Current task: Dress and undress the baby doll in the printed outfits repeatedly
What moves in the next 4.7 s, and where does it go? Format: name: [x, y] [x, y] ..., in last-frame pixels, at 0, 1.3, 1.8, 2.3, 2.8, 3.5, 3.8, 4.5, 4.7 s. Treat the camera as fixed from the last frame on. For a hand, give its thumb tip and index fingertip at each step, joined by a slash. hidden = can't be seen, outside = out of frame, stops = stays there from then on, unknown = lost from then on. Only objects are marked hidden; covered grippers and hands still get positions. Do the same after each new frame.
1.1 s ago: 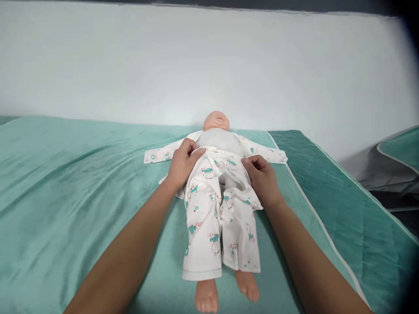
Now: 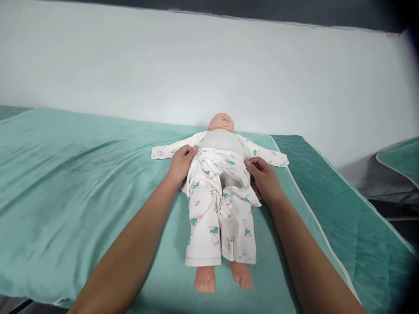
left hand: [198, 147]/[193, 158] [196, 174]/[199, 162] [200, 174]/[202, 163] [200, 172]/[206, 164] [205, 174]/[206, 163] [210, 168]/[211, 162] [209, 171]/[212, 164] [201, 166]/[198, 160] [207, 165]/[208, 161]
right hand: [245, 162]/[247, 167] [244, 174]/[249, 173] [239, 177]/[245, 167] [242, 172]/[247, 168] [241, 173]/[245, 169] [241, 173]/[239, 171] [239, 176]/[236, 176] [242, 171]/[243, 166] [239, 172]/[240, 164]

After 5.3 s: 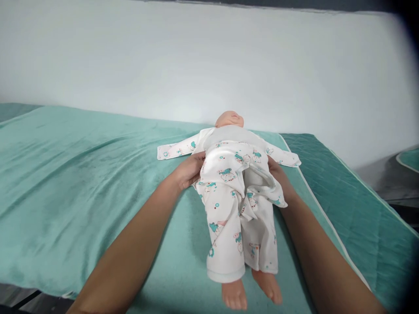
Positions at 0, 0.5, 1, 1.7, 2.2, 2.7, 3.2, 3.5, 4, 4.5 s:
white printed baby pants: [240, 199] [237, 198] [237, 198] [234, 197] [234, 199] [233, 202] [233, 203] [233, 201] [233, 198] [233, 192]
left hand: [220, 168]/[223, 157] [214, 173]/[219, 159] [215, 170]/[217, 157] [204, 162]/[204, 158] [212, 152]/[215, 150] [218, 157]/[216, 152] [218, 157]/[215, 155] [219, 144]/[212, 148] [220, 137]/[214, 141] [215, 130]/[212, 133]
right hand: [251, 168]/[255, 159] [247, 172]/[252, 162] [249, 170]/[254, 163] [255, 167]/[259, 160] [257, 164]/[258, 159] [252, 168]/[258, 165] [252, 161]/[252, 162] [245, 148]/[247, 151] [242, 142]/[245, 146] [237, 133]/[243, 139]

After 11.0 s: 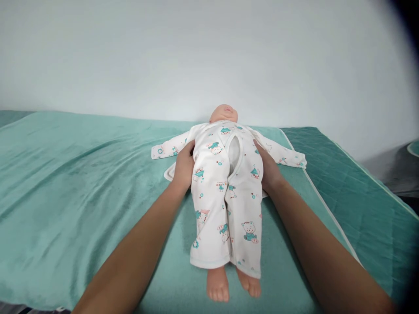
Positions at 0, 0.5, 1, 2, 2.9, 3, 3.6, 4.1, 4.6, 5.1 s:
white printed baby pants: [227, 190] [226, 189] [226, 192] [227, 192] [224, 194] [223, 192] [223, 190] [223, 194] [222, 210] [225, 217]
left hand: [199, 152]/[205, 141] [199, 136]/[205, 132] [209, 126]/[210, 128] [207, 129]/[213, 127] [205, 143]/[199, 148] [206, 146]/[200, 152] [192, 166]/[193, 163] [194, 260]/[197, 251] [186, 280]/[189, 282] [195, 293]/[200, 291]
right hand: [255, 139]/[237, 138] [253, 139]/[239, 143] [241, 129]/[241, 130] [238, 124]/[239, 127] [227, 143]/[228, 153] [229, 143]/[231, 153] [227, 172]/[227, 161] [219, 262]/[220, 242] [225, 287]/[214, 278] [254, 282]/[257, 249]

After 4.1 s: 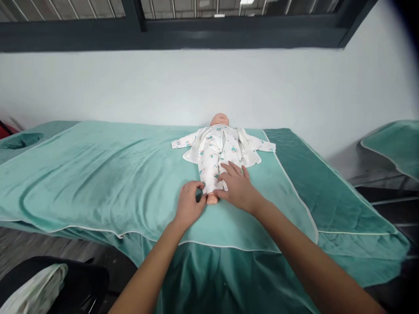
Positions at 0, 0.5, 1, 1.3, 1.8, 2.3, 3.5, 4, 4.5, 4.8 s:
left hand: [204, 195]/[205, 190] [201, 195]/[202, 196] [206, 195]/[208, 193] [224, 194]/[227, 188] [225, 198]/[226, 199] [207, 205]/[211, 200] [212, 164]/[213, 157] [213, 162]/[212, 159] [211, 158]/[211, 157] [207, 160]/[208, 163]
right hand: [217, 192]/[218, 184] [219, 192]/[215, 191] [234, 196]/[236, 181] [238, 194]/[236, 193] [245, 199]/[245, 201] [250, 188]/[249, 197] [232, 166]/[230, 164] [231, 167]/[228, 162] [230, 170]/[228, 167] [229, 171]/[226, 165]

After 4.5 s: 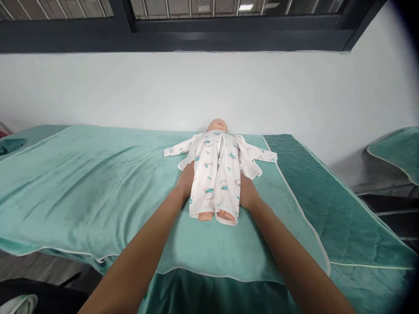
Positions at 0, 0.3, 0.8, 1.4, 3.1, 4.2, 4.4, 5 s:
white printed baby shirt: [192, 147] [192, 147] [192, 149] [192, 148] [192, 142] [199, 140] [200, 141] [204, 141]
left hand: [206, 169]/[206, 167] [200, 171]/[202, 174] [193, 185]/[195, 188] [184, 170]/[182, 168] [180, 148]/[182, 145] [202, 161]/[204, 143] [209, 166]/[218, 150] [208, 166]/[220, 151]
right hand: [227, 183]/[224, 179] [225, 184]/[223, 177] [227, 191]/[224, 186] [255, 174]/[252, 171] [219, 136]/[219, 135] [210, 142]/[201, 139] [211, 139]/[204, 138] [220, 135]/[211, 133]

